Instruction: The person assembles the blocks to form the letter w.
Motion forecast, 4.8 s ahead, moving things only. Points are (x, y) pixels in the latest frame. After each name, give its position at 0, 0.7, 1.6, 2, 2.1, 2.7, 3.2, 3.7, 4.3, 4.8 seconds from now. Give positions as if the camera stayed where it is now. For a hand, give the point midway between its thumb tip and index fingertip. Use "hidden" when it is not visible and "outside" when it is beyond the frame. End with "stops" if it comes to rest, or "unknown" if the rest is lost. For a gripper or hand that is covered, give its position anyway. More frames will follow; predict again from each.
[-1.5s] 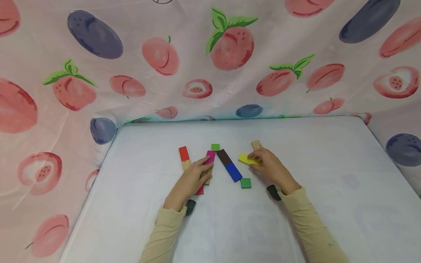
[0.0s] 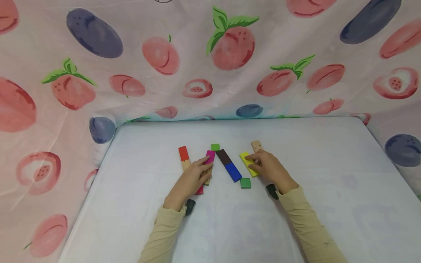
right hand: (249, 163) (249, 161) (249, 159) (251, 160) (252, 160) (252, 161) (252, 161) (253, 161) (257, 153) (260, 148)

